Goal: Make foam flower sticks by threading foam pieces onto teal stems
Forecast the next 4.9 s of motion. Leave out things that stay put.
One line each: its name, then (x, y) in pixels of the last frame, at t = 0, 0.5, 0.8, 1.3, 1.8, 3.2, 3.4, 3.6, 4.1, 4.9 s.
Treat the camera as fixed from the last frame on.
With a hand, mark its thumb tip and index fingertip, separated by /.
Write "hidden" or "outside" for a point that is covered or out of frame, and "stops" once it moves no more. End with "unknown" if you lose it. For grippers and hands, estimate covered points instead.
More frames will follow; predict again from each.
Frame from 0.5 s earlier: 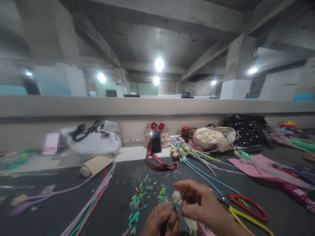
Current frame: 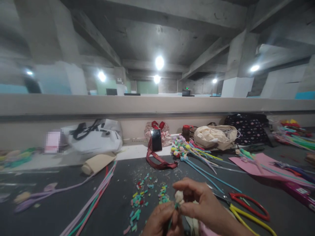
teal stem with cream flower bud: (176, 206) (177, 208) (177, 208) (178, 208) (179, 208) (163, 207) (163, 208) (164, 213) (166, 217) (175, 228)
right hand: (181, 210)/(173, 191) (179, 210)/(172, 196) (180, 211)/(173, 197) (182, 211)/(174, 200) (184, 217)/(175, 193) (175, 198)/(175, 197) (175, 201)/(175, 199) (174, 206)/(172, 203) (178, 214)/(172, 212) outside/(167, 220)

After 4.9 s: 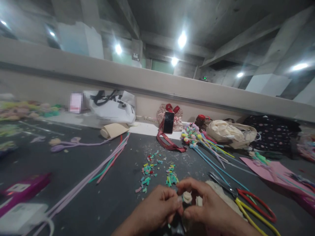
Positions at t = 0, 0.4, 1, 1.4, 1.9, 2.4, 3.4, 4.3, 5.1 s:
teal stem with cream flower bud: (184, 201) (183, 200) (182, 202) (181, 202) (182, 204) (182, 205) (181, 198) (167, 186) (171, 188)
left hand: (182, 201)/(182, 216) (180, 201)/(178, 205) (178, 200)/(179, 214) (180, 198)/(180, 213) (181, 204)/(180, 216) (182, 202)/(180, 216) (182, 195)/(175, 211) (170, 180)/(168, 184) (176, 188)/(172, 191)
right hand: (185, 217)/(177, 193) (188, 217)/(178, 197) (192, 207)/(188, 204) (192, 208)/(188, 205) (192, 202)/(193, 210) (192, 202)/(191, 211) (182, 204)/(177, 198) (174, 183)/(173, 177) (175, 187)/(173, 184)

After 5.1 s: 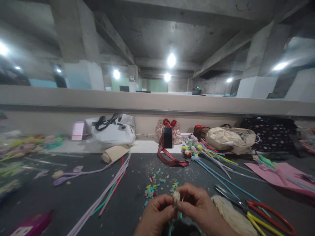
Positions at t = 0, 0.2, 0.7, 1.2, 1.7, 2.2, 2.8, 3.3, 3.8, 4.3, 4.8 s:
teal stem with cream flower bud: (174, 208) (176, 209) (177, 210) (166, 209) (150, 214) (157, 220) (144, 218) (144, 215) (145, 214) (147, 214) (148, 215)
pile of small colorful foam pieces: (158, 185) (158, 185) (158, 185) (158, 185) (158, 185) (158, 185) (158, 185) (162, 214) (164, 217) stops
left hand: (178, 208)/(176, 213) (180, 209)/(178, 213) (182, 211)/(178, 214) (168, 192)/(171, 193) (149, 180)/(148, 182) (161, 184)/(160, 187) (155, 186)/(155, 187) (155, 185)/(154, 189) (156, 185)/(154, 191) (157, 186)/(156, 193) (158, 187)/(157, 193)
right hand: (178, 207)/(176, 204) (178, 208)/(175, 201) (179, 208)/(176, 204) (171, 202)/(169, 201) (169, 203)/(170, 209) (161, 193)/(165, 205) (193, 203)/(195, 211) (178, 189)/(177, 193) (179, 186)/(176, 187) (178, 190)/(176, 190) (169, 187)/(168, 185)

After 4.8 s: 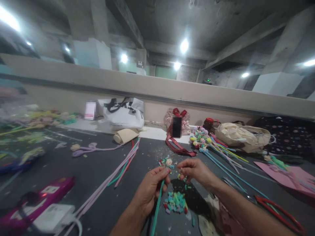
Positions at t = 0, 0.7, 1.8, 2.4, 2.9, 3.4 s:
teal stem with cream flower bud: (160, 193) (168, 189) (167, 190) (170, 200) (180, 203) (214, 223)
pink hot glue gun: (227, 220) (227, 220) (227, 220) (227, 220) (240, 232) (250, 233)
left hand: (171, 170)/(169, 176) (170, 170)/(169, 173) (170, 170)/(169, 175) (175, 175)/(172, 179) (189, 181)/(185, 185) (220, 202)/(214, 205)
right hand: (180, 172)/(178, 170) (171, 164)/(171, 170) (171, 166)/(169, 173) (207, 167)/(203, 167) outside/(242, 229) outside/(248, 234)

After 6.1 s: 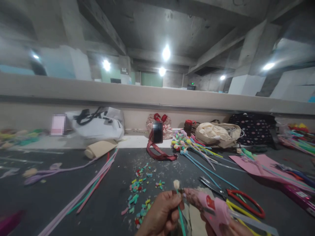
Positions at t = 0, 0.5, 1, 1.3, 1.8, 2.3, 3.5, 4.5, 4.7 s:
teal stem with cream flower bud: (180, 207) (180, 209) (182, 212) (185, 216) (182, 215) (180, 229) (180, 229) (176, 201) (177, 203)
pink hot glue gun: hidden hidden (206, 228) (209, 235) stops
left hand: (181, 194)/(182, 207) (183, 194)/(182, 208) (185, 196)/(185, 212) (189, 204)/(188, 219) (186, 199)/(189, 213) (191, 217)/(195, 227) (192, 216)/(196, 229) (175, 187)/(178, 187) (179, 197)/(181, 190)

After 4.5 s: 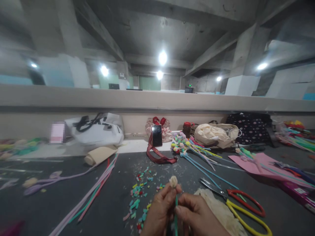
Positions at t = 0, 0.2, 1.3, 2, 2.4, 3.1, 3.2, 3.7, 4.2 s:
teal stem with cream flower bud: (176, 203) (177, 205) (133, 225) outside (113, 232) (116, 223) (117, 221) (121, 226) outside
pile of small colorful foam pieces: (141, 198) (141, 198) (141, 198) (138, 229) (143, 209) (135, 218) (136, 217) (145, 214) outside
left hand: (175, 189)/(178, 190) (179, 199)/(181, 192) (140, 193)/(142, 194) (127, 186)/(128, 189) (122, 185)/(123, 188) (121, 184)/(124, 188) (122, 184)/(125, 187) (129, 184)/(131, 187) (136, 188)/(137, 192)
right hand: (175, 210)/(173, 217) (179, 209)/(179, 219) unknown

